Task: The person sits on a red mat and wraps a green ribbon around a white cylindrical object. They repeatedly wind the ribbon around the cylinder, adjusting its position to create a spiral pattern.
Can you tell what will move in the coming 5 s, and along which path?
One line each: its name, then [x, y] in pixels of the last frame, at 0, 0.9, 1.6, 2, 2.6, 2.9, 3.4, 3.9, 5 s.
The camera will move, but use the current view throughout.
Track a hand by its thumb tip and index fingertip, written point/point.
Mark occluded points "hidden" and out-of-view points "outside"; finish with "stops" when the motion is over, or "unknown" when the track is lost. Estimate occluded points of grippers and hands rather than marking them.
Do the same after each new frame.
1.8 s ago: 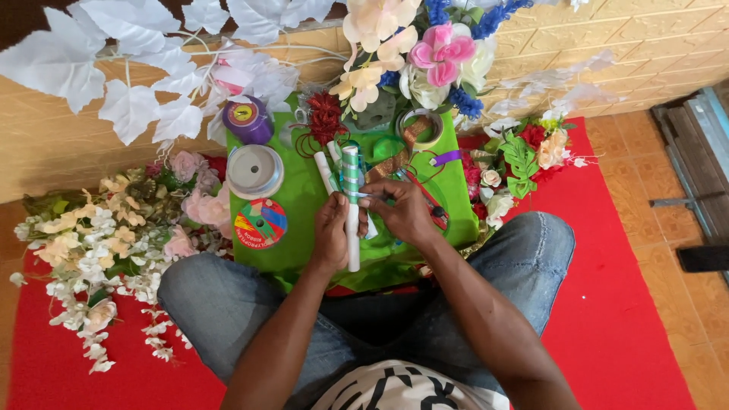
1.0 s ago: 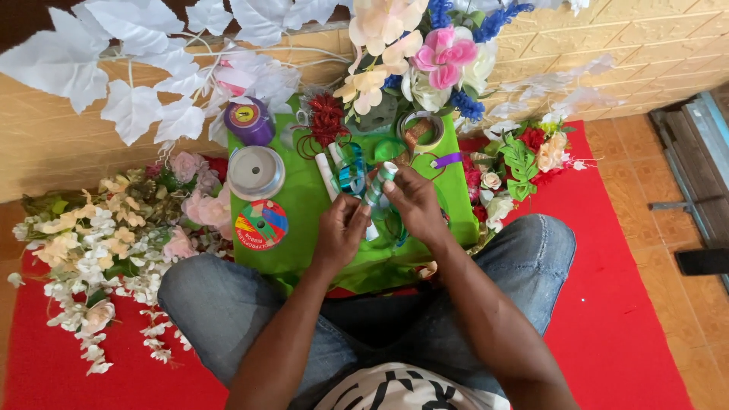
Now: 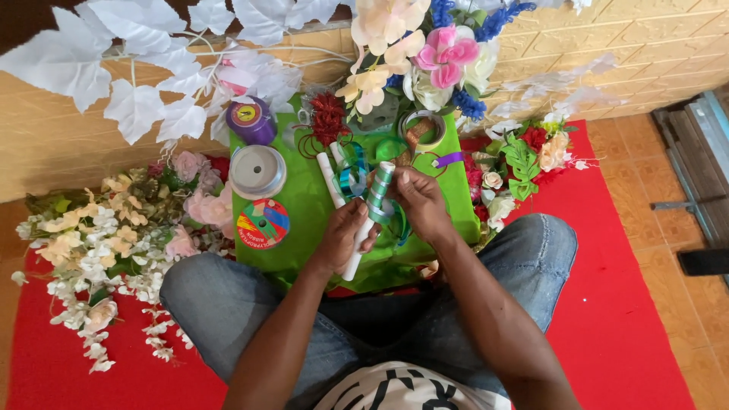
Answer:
white cylindrical stick: [367, 222] [369, 213] [369, 224] [367, 224] [355, 207] [356, 206] [367, 221] [364, 227] [362, 231]
left hand: [365, 206]/[369, 216] [371, 212]/[371, 217] [367, 207]/[371, 216] [364, 206]/[370, 217] [370, 208]/[357, 207] [370, 206]/[355, 202] [365, 206]/[371, 213] [366, 208]/[369, 221] [366, 210]/[368, 224]
right hand: [400, 171]/[379, 170] [383, 172]/[376, 169] [389, 182]/[379, 171] [399, 173]/[385, 163] [388, 178]/[381, 165] [388, 180]/[382, 165] [400, 171]/[387, 159] [398, 170]/[391, 160] [395, 176]/[390, 180]

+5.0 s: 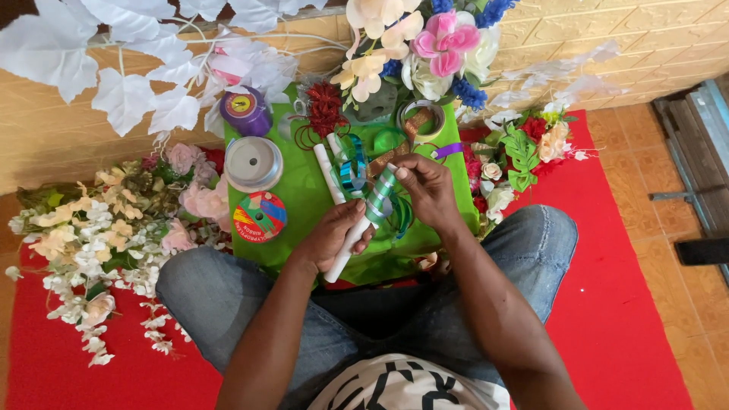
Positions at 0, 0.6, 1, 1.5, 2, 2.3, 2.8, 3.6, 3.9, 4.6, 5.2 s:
white cylindrical stick: [361, 224] [362, 224] [363, 222] [364, 224] [362, 224] [362, 224] [362, 224] [365, 200] [366, 199] [367, 212] [367, 214]
right hand: [395, 168]/[390, 172] [404, 161]/[388, 168] [394, 170]/[387, 164] [402, 166]/[395, 172] [400, 170]/[392, 172] [400, 168]/[392, 175] [399, 171]/[390, 165] [391, 171]/[384, 151] [376, 184]/[376, 162] [385, 176]/[381, 157] [390, 169]/[382, 155]

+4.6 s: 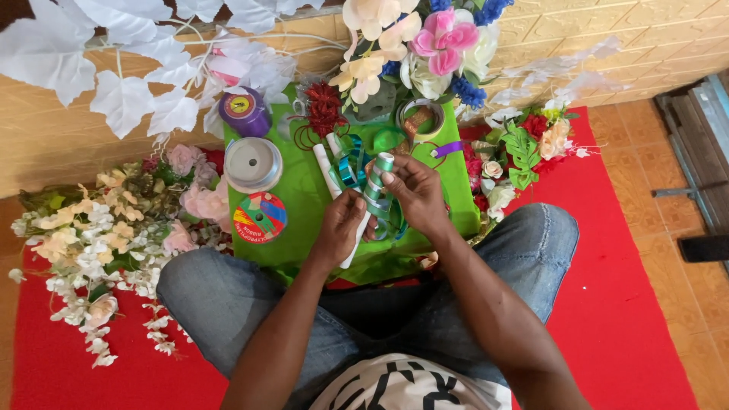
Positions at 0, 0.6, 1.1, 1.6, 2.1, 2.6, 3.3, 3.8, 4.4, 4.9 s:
left hand: [361, 199]/[369, 207] [364, 202]/[370, 209] [365, 202]/[370, 209] [363, 201]/[370, 212] [363, 201]/[368, 210] [364, 202]/[369, 211] [366, 203]/[370, 210] [368, 206]/[369, 211] stops
right hand: [383, 175]/[378, 156] [388, 168]/[380, 155] [389, 168]/[381, 154] [387, 169]/[378, 155] [389, 169]/[384, 153] [389, 167]/[383, 152] [388, 171]/[385, 149] [391, 171]/[387, 155] [395, 171]/[386, 161] [397, 170]/[387, 164]

